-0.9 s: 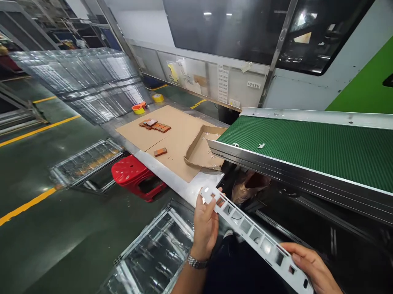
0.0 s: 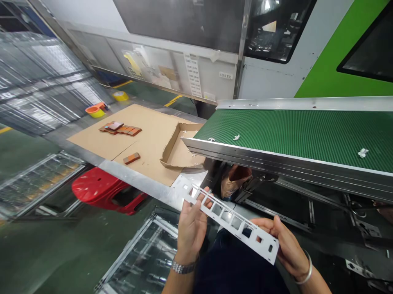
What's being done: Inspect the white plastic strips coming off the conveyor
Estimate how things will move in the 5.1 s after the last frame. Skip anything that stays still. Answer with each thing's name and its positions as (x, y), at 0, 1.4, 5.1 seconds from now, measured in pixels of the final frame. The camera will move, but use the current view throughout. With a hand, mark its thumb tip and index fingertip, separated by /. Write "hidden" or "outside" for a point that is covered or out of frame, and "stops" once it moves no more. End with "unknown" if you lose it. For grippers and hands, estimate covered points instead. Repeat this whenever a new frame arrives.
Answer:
white plastic strip with a row of square cutouts: (228, 218) (227, 210) (211, 206)
left hand: (201, 199)/(197, 189) (212, 198)/(204, 186) (199, 197)/(208, 189)
right hand: (273, 215)/(249, 226) (264, 219)/(253, 218) unknown

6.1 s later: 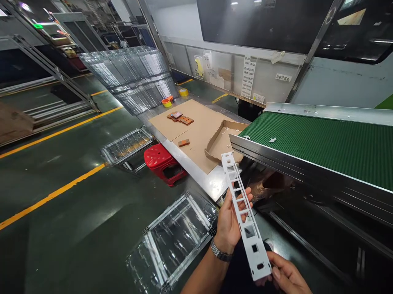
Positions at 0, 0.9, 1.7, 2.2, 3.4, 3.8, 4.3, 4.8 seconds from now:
white plastic strip with a row of square cutouts: (244, 212) (238, 213) (236, 211) (236, 210) (243, 211) (242, 207) (242, 204) (242, 203)
left hand: (232, 190)/(241, 187) (227, 193)/(233, 187) (224, 196)/(224, 187) (224, 195)/(224, 186) (231, 219)/(230, 209) (232, 216)/(231, 207) (236, 212)/(233, 204) (231, 209)/(232, 202)
right hand: (273, 268)/(254, 265) (269, 263)/(253, 268) (267, 240)/(258, 255) (267, 241)/(257, 253) (319, 228)/(304, 218) (318, 226)/(303, 217) (317, 222)/(301, 217) (315, 222)/(298, 218)

